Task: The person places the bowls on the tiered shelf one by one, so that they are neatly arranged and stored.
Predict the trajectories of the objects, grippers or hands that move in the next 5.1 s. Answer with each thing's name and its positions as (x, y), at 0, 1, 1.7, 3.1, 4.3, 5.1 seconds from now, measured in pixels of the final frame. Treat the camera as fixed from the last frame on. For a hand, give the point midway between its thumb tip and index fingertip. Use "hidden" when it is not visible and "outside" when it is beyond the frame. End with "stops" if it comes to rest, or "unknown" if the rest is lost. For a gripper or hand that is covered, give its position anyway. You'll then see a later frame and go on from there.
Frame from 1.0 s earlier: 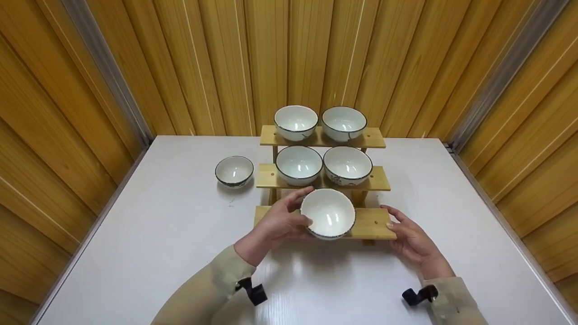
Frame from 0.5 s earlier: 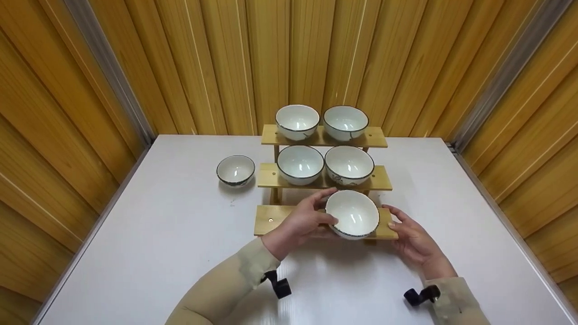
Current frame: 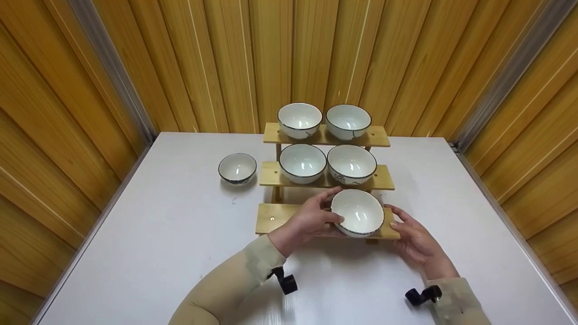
white ceramic bowl with dark rim: (238, 169) (238, 169) (238, 169) (237, 168) (230, 178) (270, 202)
left hand: (348, 207) (306, 209) (226, 184) (227, 171) (218, 180) (259, 199)

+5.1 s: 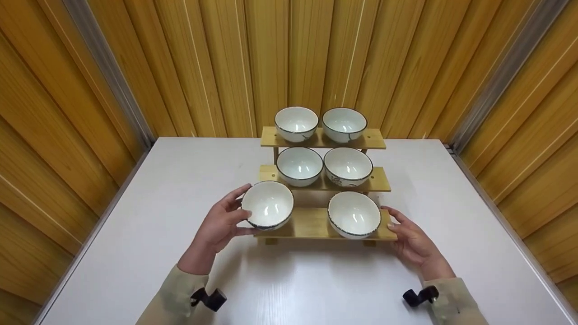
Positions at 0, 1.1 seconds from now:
white ceramic bowl with dark rim: (267, 205) (299, 214)
left hand: (257, 202) (289, 208)

